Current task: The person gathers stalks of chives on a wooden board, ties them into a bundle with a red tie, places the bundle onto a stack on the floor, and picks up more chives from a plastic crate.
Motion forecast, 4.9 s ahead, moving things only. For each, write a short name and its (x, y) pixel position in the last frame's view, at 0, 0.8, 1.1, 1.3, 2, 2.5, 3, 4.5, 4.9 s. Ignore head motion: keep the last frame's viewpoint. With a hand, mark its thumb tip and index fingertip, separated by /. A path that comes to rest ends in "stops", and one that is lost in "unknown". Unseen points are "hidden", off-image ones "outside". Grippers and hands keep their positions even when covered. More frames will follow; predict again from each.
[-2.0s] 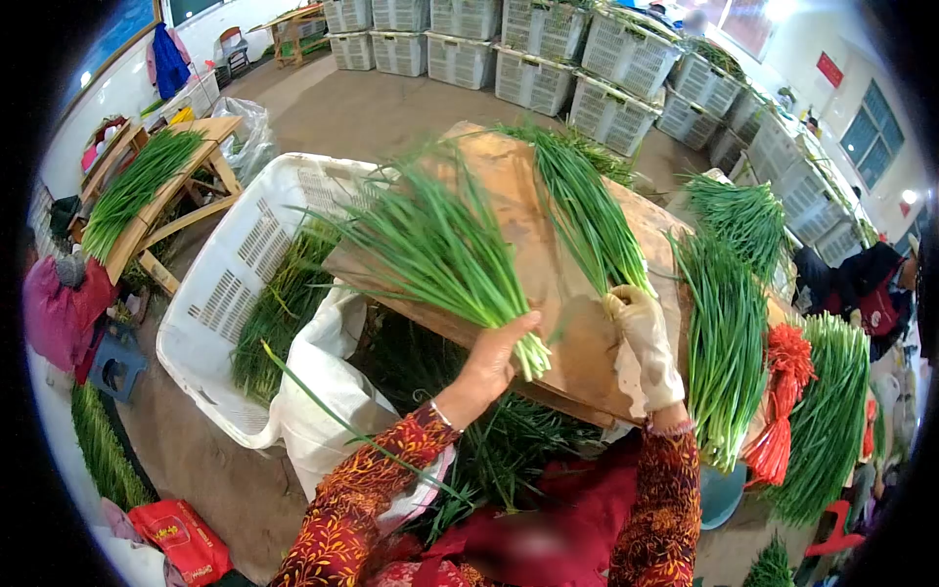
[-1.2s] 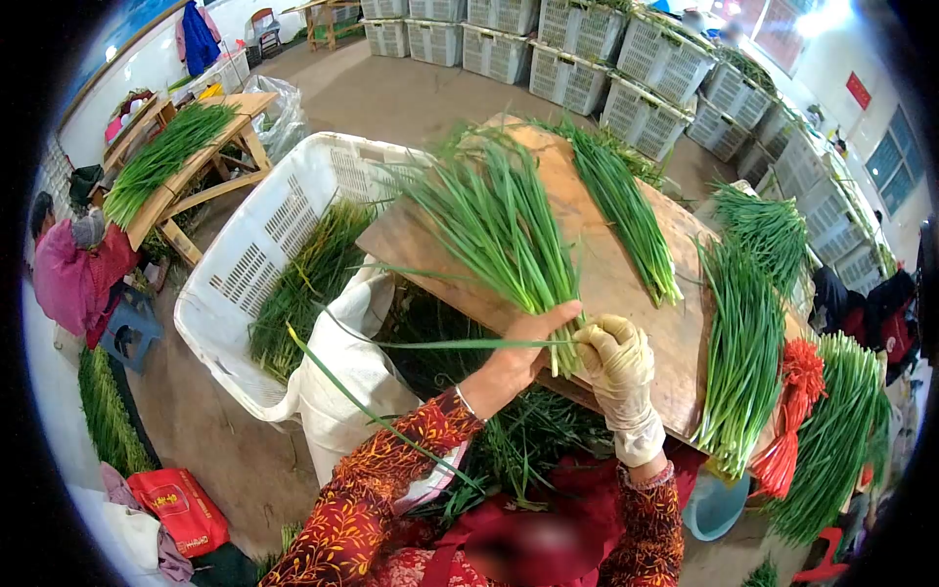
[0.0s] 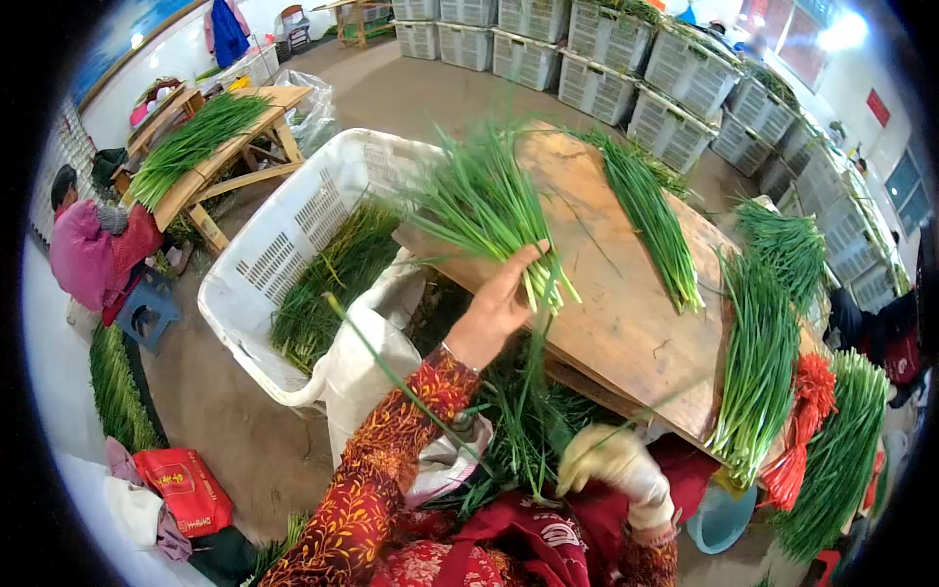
thick bunch of trimmed chives: (496, 213) (501, 239) (541, 271) (541, 272) (568, 287) (778, 320) (785, 373) hidden hidden
loose bunch of untrimmed chives: (653, 223) (653, 223) (653, 223) (653, 223) (653, 223) (653, 223) (653, 223) (646, 203) (633, 198)
left hand: (540, 245)/(545, 250) (579, 297)/(589, 291) (609, 350)/(618, 346) (611, 351)/(620, 348) (626, 373)/(634, 356) (783, 396)/(784, 383) (782, 436)/(785, 442) (501, 477)/(520, 477) (529, 406)/(547, 398)
right hand: (574, 460)/(564, 465) (619, 376)/(619, 363) (621, 361)/(620, 359) (625, 364)/(626, 362) (633, 368)/(649, 342) (742, 502)/(737, 481) (809, 432)/(804, 418) (664, 276)/(687, 238) (643, 251)/(645, 249)

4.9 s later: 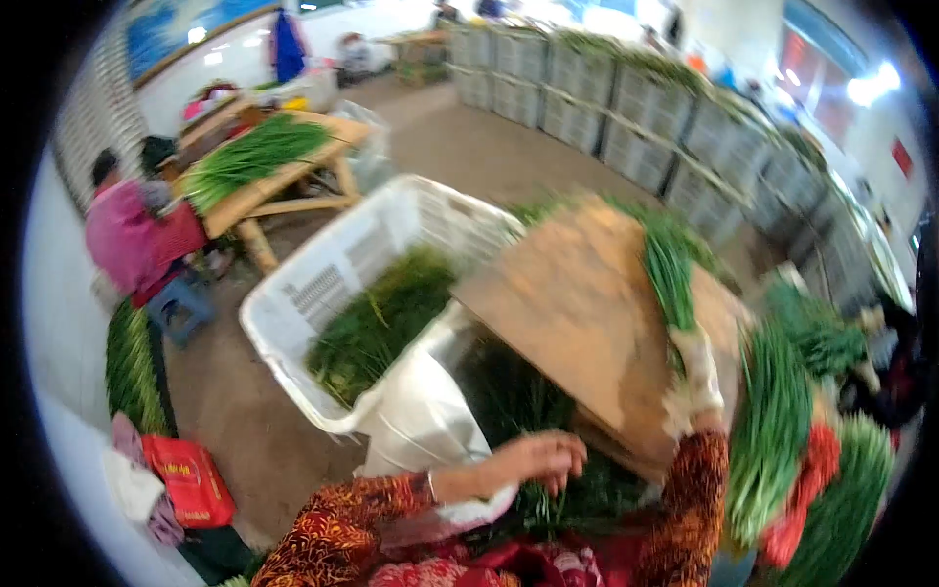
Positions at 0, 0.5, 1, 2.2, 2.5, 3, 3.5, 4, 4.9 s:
loose bunch of untrimmed chives: (671, 279) (633, 322) (625, 303) (660, 327) stops
small handful of chives: hidden hidden hidden (643, 326) (624, 327) (542, 319) (576, 346) (550, 341) (564, 327)
left hand: (567, 461)/(581, 455) (578, 365)/(582, 349) (570, 391)/(577, 377) (640, 368)/(652, 357) (633, 372)/(641, 355) (562, 335)/(571, 339) (596, 370)/(607, 371) (571, 355)/(578, 361) (592, 362)/(594, 365)
right hand: (675, 329)/(676, 327) (702, 369)/(700, 361) (610, 377)/(625, 371) (659, 408)/(651, 409) (644, 402)/(638, 400) (616, 413)/(617, 421) (639, 384)/(627, 395) (637, 369)/(647, 375) (647, 360)/(649, 360)

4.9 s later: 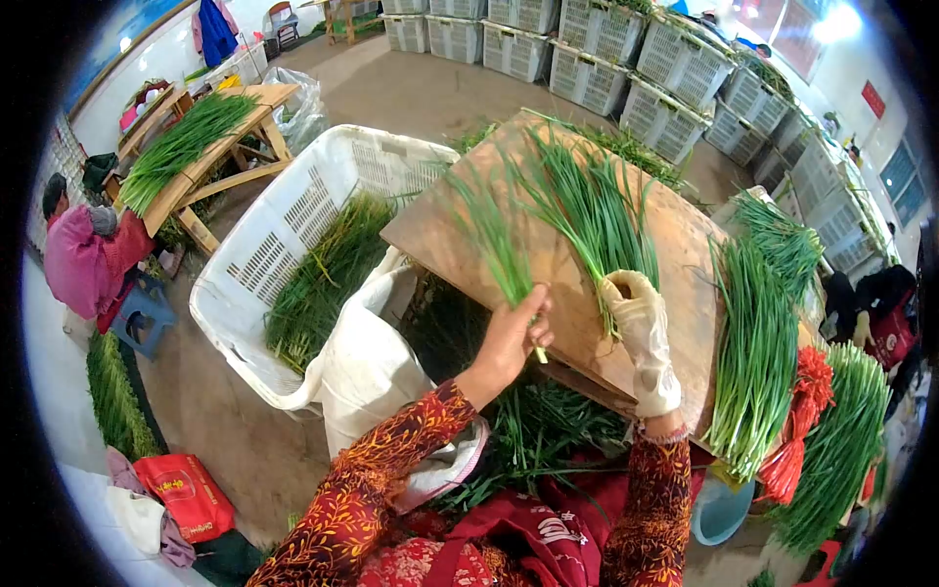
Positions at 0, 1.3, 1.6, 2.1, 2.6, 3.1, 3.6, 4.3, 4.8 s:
small handful of chives: (502, 252) (512, 247) (558, 265) (508, 231) (483, 228) (535, 238) (531, 241) (538, 239) (469, 212)
left hand: (540, 289)/(545, 292) (543, 283)/(548, 290) (587, 295)/(590, 300) (540, 261)/(542, 269) (513, 262)/(511, 269) (561, 290)/(557, 296) (554, 286)/(554, 290) (549, 287)/(547, 299) (480, 246)/(484, 250)
right hand: (606, 282)/(610, 282) (645, 296)/(632, 303) (614, 317)/(605, 315) (602, 374)/(600, 384) (667, 310)/(649, 314) (569, 299)/(573, 295) (594, 292)/(581, 292) (576, 287)/(575, 281) (682, 287)/(670, 292)

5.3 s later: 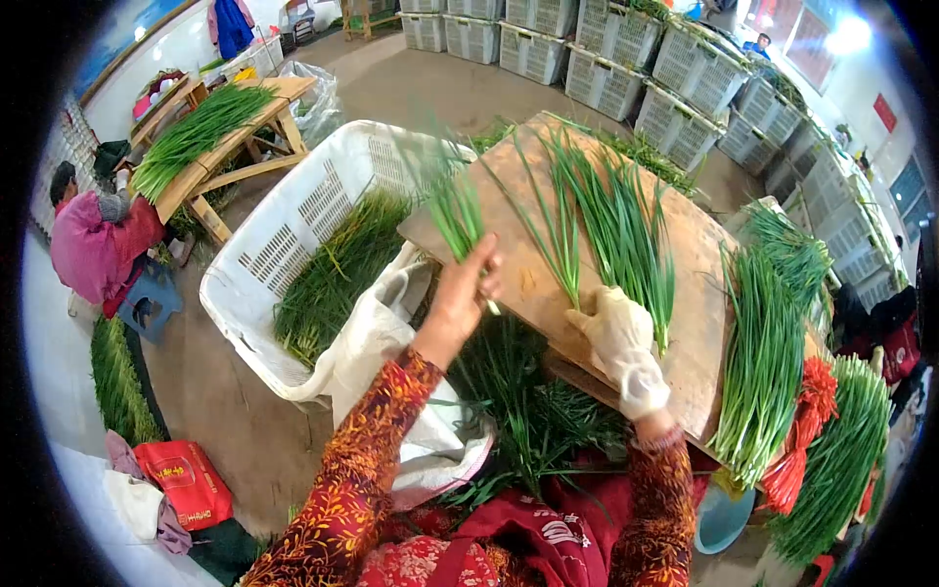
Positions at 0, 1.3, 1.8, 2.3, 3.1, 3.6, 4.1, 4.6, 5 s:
small handful of chives: (456, 213) (499, 219) (550, 250) (519, 240) (461, 218) (452, 208) (549, 247) (479, 195) (528, 233)
left hand: (490, 240)/(495, 242) (540, 250)/(546, 254) (575, 309)/(568, 314) (558, 312)/(558, 322) (503, 250)/(510, 257) (500, 251)/(507, 256) (584, 299)/(585, 319) (519, 226)/(528, 242) (555, 281)/(555, 285)
right hand: (578, 311)/(593, 304) (565, 437)/(564, 425) (583, 328)/(587, 329) (589, 339)/(587, 338) (669, 331)/(663, 335) (632, 320)/(641, 321) (600, 332)/(606, 325) (562, 441)/(573, 437) (554, 351)/(560, 364)

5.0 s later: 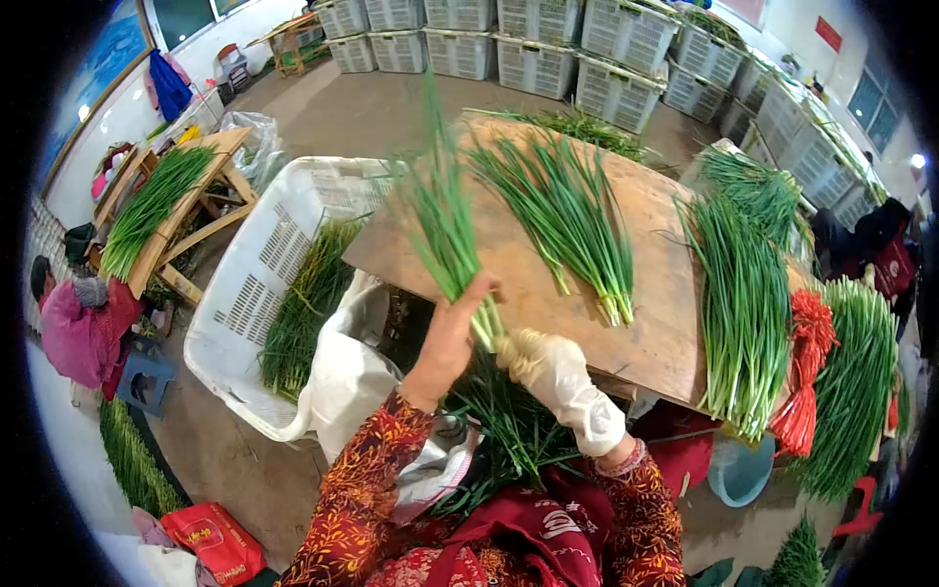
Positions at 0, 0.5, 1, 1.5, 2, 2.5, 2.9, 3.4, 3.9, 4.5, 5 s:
small handful of chives: (448, 235) (435, 226) (517, 250) (488, 243) (489, 242) (338, 211) (455, 251) (465, 251) (445, 251) (482, 234) (464, 235)
left hand: (483, 276)/(488, 280) (470, 244)/(478, 245) (561, 298)/(561, 298) (527, 289)/(531, 292) (530, 303)/(531, 301) (409, 231)/(409, 222) (506, 292)/(511, 290) (513, 297)/(520, 296) (507, 290)/(511, 285) (540, 280)/(550, 282) (525, 286)/(531, 278)
right hand: (500, 346)/(513, 356) (616, 290)/(625, 292) (580, 321)/(581, 323) (623, 306)/(629, 301) (573, 309)/(569, 307) (551, 416)/(557, 390) (623, 309)/(615, 321) (677, 307)/(660, 326) (596, 314)/(606, 309) (604, 328)/(598, 332) (545, 329)/(557, 307)

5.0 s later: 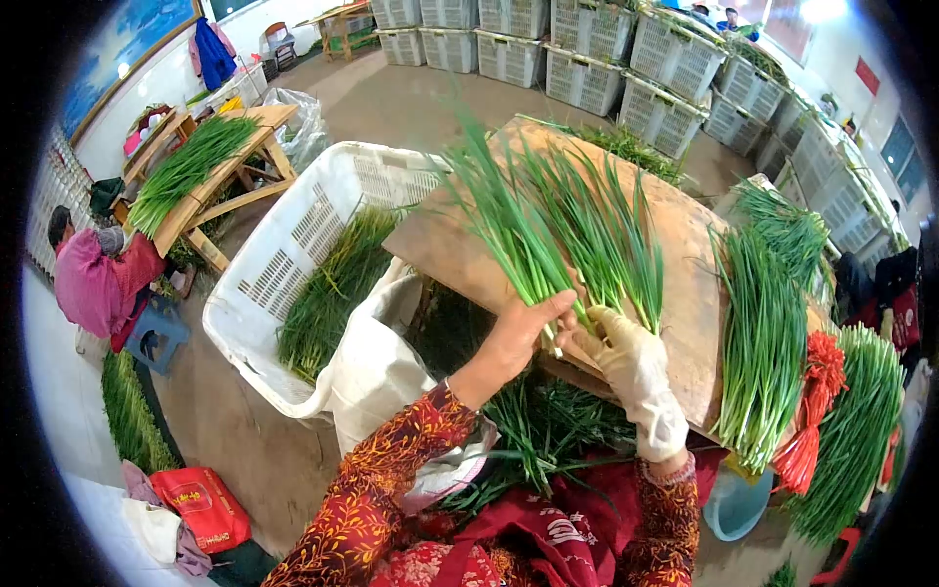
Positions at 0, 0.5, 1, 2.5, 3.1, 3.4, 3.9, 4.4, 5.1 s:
small handful of chives: (518, 238) (517, 249) (517, 256) (479, 253) (515, 260) (493, 246) (486, 253) (482, 259) (503, 257)
left hand: (571, 294)/(575, 287) (569, 312)/(562, 316) (554, 326)/(555, 328) (534, 297)/(541, 294) (557, 300)/(572, 294) (535, 279)/(553, 273) (527, 277)/(537, 269) (527, 276)/(533, 280) (578, 319)/(573, 314)
right hand: (582, 338)/(596, 319) (577, 327)/(585, 319) (582, 388)/(578, 380) (628, 331)/(620, 330) (575, 355)/(578, 327) (561, 363)/(557, 370) (565, 351)/(574, 322) (623, 314)/(633, 314) (593, 327)/(597, 322)

